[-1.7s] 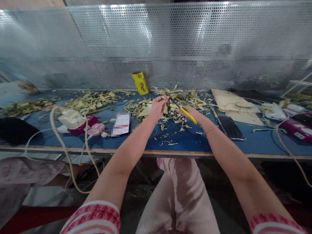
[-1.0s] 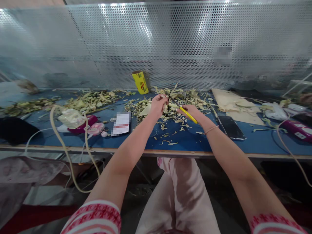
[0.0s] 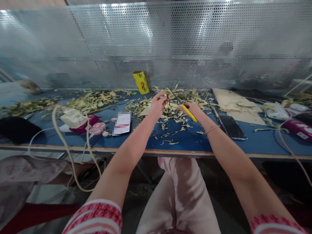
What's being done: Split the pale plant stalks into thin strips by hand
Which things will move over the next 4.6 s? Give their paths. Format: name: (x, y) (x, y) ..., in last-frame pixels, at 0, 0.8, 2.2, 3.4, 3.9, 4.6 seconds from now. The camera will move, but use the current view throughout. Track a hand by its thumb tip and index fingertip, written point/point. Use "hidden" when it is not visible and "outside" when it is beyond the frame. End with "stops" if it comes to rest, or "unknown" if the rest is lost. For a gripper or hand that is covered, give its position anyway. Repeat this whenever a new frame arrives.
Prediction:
narrow pale stalk piece: (167, 101) (162, 97) (164, 97) (165, 98) stops
left hand: (168, 96)/(166, 95) (161, 94)/(159, 94) (166, 93)/(163, 95) (166, 91)/(164, 95) (168, 92)/(165, 95) (169, 93)/(166, 96)
right hand: (177, 108)/(185, 112) (177, 105)/(181, 118) (174, 110)/(180, 116) stops

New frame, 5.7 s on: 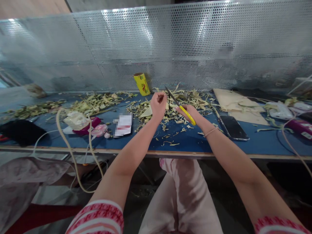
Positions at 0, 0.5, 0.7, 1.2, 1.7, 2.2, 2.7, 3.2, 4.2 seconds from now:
scissors with yellow and red handles: (181, 108) (180, 109) (180, 110) (180, 108) (180, 108) (180, 108) (183, 107) (192, 114) (193, 115)
narrow pale stalk piece: (166, 99) (167, 99) (167, 99) (166, 98) (167, 98) (168, 100) (168, 101) (173, 101) (177, 102)
left hand: (168, 93)/(165, 96) (168, 94)/(166, 96) (168, 94)/(166, 97) (168, 95)/(166, 96) (168, 94)/(165, 96) (168, 95)/(166, 97) (169, 94)/(166, 96) (170, 97)/(167, 98) (174, 101)/(172, 99)
right hand: (173, 107)/(182, 114) (172, 110)/(179, 114) (172, 110)/(179, 113) (174, 109)/(182, 108) (174, 108)/(183, 110) (174, 109)/(182, 111) (177, 104)/(184, 109) (191, 112)/(194, 110) (190, 97)/(187, 96)

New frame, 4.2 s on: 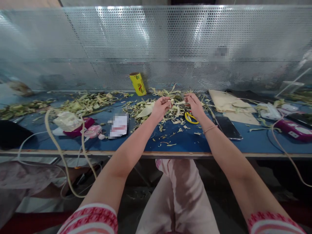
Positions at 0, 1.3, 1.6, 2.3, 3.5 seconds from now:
scissors with yellow and red handles: (189, 116) (189, 115) (189, 112) (176, 112) (177, 111)
narrow pale stalk piece: (174, 103) (169, 100) (165, 95) (160, 93) (162, 93)
left hand: (171, 101)/(169, 99) (166, 100)/(163, 98) (164, 99)/(161, 95) stops
right hand: (187, 98)/(184, 97) (189, 117)/(192, 112) (190, 113)/(195, 106) (170, 111)/(174, 113) (171, 108)/(174, 113)

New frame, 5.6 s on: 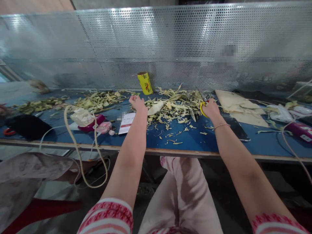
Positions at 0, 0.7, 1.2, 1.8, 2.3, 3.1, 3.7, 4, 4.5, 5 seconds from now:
scissors with yellow and red handles: (203, 105) (203, 106) (192, 104) (187, 110) (187, 109) (189, 108) (200, 108) (199, 114) (194, 117) (194, 118)
broad pale stalk piece: (155, 109) (161, 105) (166, 96) (178, 101) (178, 100) (182, 103) (175, 104) (174, 111) (177, 116) (179, 117)
left hand: (143, 96)/(143, 93) (158, 111)/(156, 108) (163, 98)/(162, 100) (172, 101)/(167, 107) (172, 100)/(168, 107) (176, 103)/(171, 109) (171, 102)/(171, 102) (171, 107)/(171, 109) (176, 113)/(176, 114) (177, 114)/(177, 116)
right hand: (203, 106)/(208, 103) (204, 107)/(208, 103) (188, 107)/(191, 100) (182, 112)/(184, 107) (182, 109)/(185, 110) (182, 108)/(186, 110) (197, 113)/(197, 106) (196, 120)/(194, 112) (192, 124)/(189, 117) (192, 124)/(189, 118)

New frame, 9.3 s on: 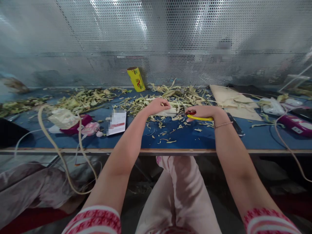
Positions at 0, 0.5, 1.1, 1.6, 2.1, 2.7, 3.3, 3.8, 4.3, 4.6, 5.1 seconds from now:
scissors with yellow and red handles: (189, 115) (189, 115) (189, 115) (190, 115) (191, 113) (204, 113) stops
broad pale stalk piece: (166, 112) (166, 111) (166, 111) (167, 111) (166, 108) (166, 103) (173, 112) (172, 110) (173, 109) (176, 111) (176, 113)
left hand: (170, 108)/(170, 109) (170, 107)/(169, 109) (171, 108)/(170, 109) (171, 107)/(170, 109) (169, 105)/(168, 107) (165, 97)/(165, 98) unknown
right hand: (187, 121)/(183, 115) (187, 122)/(183, 115) (187, 122)/(183, 115) (189, 122)/(184, 115) (190, 120)/(185, 112) (187, 103)/(188, 100) (178, 101)/(179, 101) (178, 100)/(178, 101) (178, 98)/(180, 99) (177, 100)/(179, 100) (176, 100)/(177, 100)

